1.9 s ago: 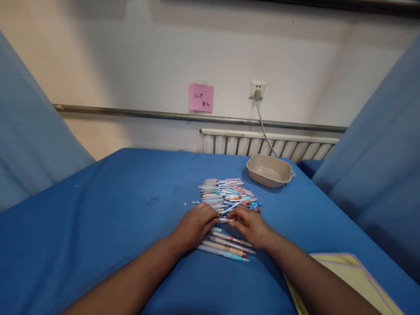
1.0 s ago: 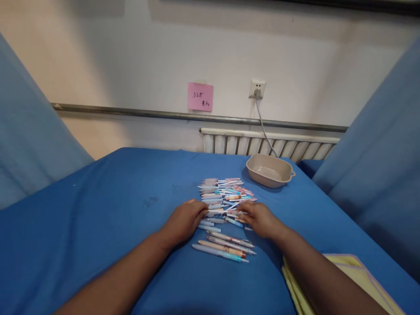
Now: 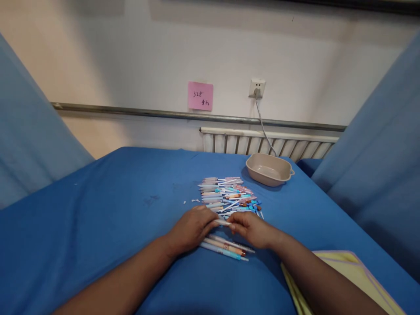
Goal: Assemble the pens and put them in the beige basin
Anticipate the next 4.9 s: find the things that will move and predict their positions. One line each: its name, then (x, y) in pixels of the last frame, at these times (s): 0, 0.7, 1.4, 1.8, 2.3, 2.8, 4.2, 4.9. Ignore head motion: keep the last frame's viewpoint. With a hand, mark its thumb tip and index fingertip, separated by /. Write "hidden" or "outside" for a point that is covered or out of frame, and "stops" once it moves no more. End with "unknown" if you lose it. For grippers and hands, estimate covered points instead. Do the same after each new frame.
white pen with red pattern: (223, 223) (223, 222) (221, 215) (222, 217) hidden hidden hidden hidden
pale grey pen: (232, 244) (232, 244) (232, 244) (232, 244) (221, 237) (223, 222) stops
left hand: (219, 223)/(218, 226) (219, 225)/(224, 210) (213, 218)/(214, 219) (213, 218)/(214, 217) (214, 223)/(217, 218) (217, 223)/(218, 223) (215, 220)/(222, 210) (218, 226)/(225, 210)
right hand: (232, 227)/(229, 231) (230, 227)/(229, 228) (241, 222)/(238, 221) (240, 220)/(238, 222) (232, 242)/(228, 240) (230, 226)/(226, 225) (230, 226)/(230, 227) (231, 225)/(231, 227)

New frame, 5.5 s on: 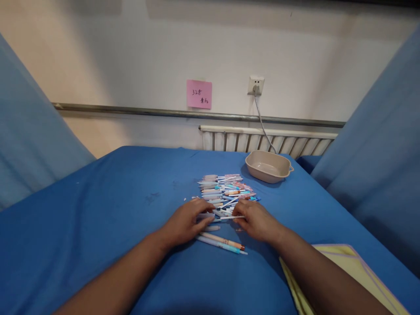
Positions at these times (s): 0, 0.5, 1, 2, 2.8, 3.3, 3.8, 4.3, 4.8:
peach pen: (222, 241) (222, 241) (222, 241) (221, 220) (219, 224) (212, 213) (210, 213) (221, 223) (221, 223)
light blue pen with teal end: (220, 245) (220, 245) (220, 245) (220, 245) (220, 245) (220, 245) (220, 245) (211, 241) (222, 223)
left hand: (213, 219)/(216, 211) (213, 215)/(214, 217) (212, 214)/(213, 217) (218, 224)/(217, 220) (218, 220)/(221, 209) (209, 210)/(213, 208) (211, 215)/(215, 207) (214, 218)/(219, 209) (220, 226)/(216, 229)
right hand: (237, 219)/(236, 219) (241, 217)/(240, 217) (241, 215)/(240, 215) (229, 223)/(226, 225) (228, 225)/(226, 225) (237, 217)/(235, 218) (238, 219)/(236, 221) (225, 249)/(222, 241) (230, 227)/(229, 227)

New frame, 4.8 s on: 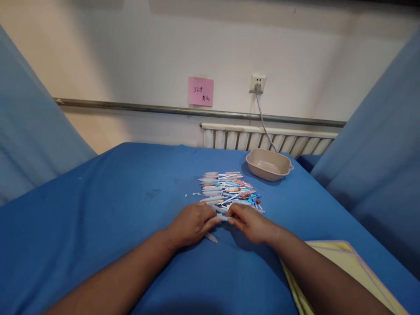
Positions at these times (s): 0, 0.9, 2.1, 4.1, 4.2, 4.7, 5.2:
beige basin: (269, 164) (269, 164) (269, 164) (269, 164) (269, 164) (275, 170) (287, 188)
light blue pen with teal end: (222, 218) (212, 220) (194, 228) stops
left hand: (220, 221)/(216, 224) (211, 209)/(216, 200) (216, 223)/(217, 223) unknown
right hand: (230, 222)/(228, 223) (235, 219)/(233, 218) (250, 222)/(248, 219) (229, 213)/(227, 208) (248, 182)/(246, 174) (285, 190)/(285, 195) (305, 213)/(296, 214)

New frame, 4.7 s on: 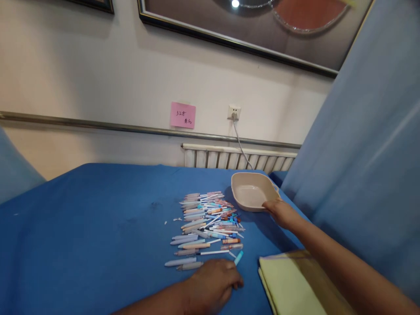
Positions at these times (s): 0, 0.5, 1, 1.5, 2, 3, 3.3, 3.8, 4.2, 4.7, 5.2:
beige basin: (255, 191) (266, 207) (265, 206) (268, 201) (260, 198) (267, 208) stops
left hand: (226, 290)/(243, 291) (226, 283)/(241, 285) (224, 278)/(239, 280) (226, 274)/(239, 278) (224, 273)/(240, 278) (225, 263)/(237, 268) (208, 193)/(204, 206) (174, 165)/(180, 190) (177, 166)/(182, 191) (181, 167)/(184, 192) (209, 180)/(206, 188)
right hand: (264, 209)/(264, 213) (281, 229)/(275, 231) (284, 227)/(283, 228) (248, 216)/(249, 214) (266, 222)/(261, 226) (236, 209)/(239, 212) (285, 165)/(258, 181) (252, 160)/(242, 180) (247, 162)/(238, 182) (244, 165)/(235, 185) (228, 169)/(223, 180)

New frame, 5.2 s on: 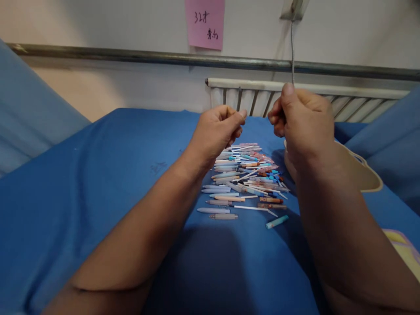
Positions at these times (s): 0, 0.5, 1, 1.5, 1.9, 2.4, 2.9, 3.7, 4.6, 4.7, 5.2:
peach pen: (229, 199) (229, 199) (229, 199) (229, 199) (229, 199) (229, 199) (229, 199) (229, 199) (248, 204) (248, 208) (243, 208)
white ink refill: (251, 208) (251, 208) (247, 209) (241, 208) (248, 203) (255, 197) (265, 191) (267, 185) (272, 183) (267, 186) (264, 189)
left hand: (246, 110)/(241, 124) (256, 127)/(247, 137) (225, 209)/(224, 211) (224, 220)/(223, 220) (224, 219)/(220, 222) (211, 205)/(212, 206) (223, 211)/(221, 215) (223, 205)/(223, 211) (231, 197)/(229, 199) (234, 194)/(227, 194) (232, 197)/(229, 193)
right hand: (291, 84)/(272, 112) (263, 134)/(266, 143) (266, 208)/(263, 210) (254, 208)/(252, 211) (260, 205)/(258, 207) (261, 197)/(260, 200) (264, 188)/(266, 189) (265, 183)/(265, 185) (269, 179)/(268, 184) (267, 182)/(265, 187) (265, 186)/(263, 190)

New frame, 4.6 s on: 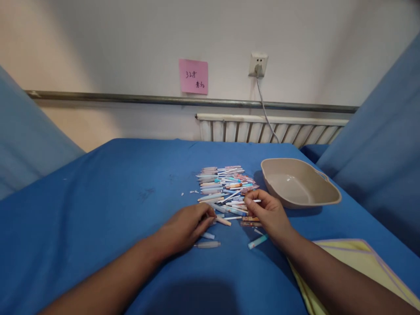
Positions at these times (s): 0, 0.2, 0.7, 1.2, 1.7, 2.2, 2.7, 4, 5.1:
peach pen: (222, 221) (221, 224) (221, 224) (220, 225) (220, 226) (221, 227) (220, 229) hidden (221, 230)
white ink refill: (245, 202) (242, 205) (240, 208) (241, 207) (242, 207) (241, 207) (241, 208) (227, 231) (233, 224)
left hand: (215, 219)/(214, 222) (216, 215)/(212, 217) (216, 219)/(214, 216) (215, 215)/(213, 213) (216, 216)/(212, 217) (215, 217)/(213, 210) (218, 221)/(211, 218) (226, 227)/(223, 224) (217, 218)/(217, 216)
right hand: (245, 199)/(247, 204) (244, 202)/(245, 207) (242, 206)/(243, 211) (243, 205)/(244, 209) (242, 205)/(244, 209) (242, 205)/(244, 208) (242, 206)/(243, 209) (227, 224)/(229, 227) (236, 213)/(238, 219)

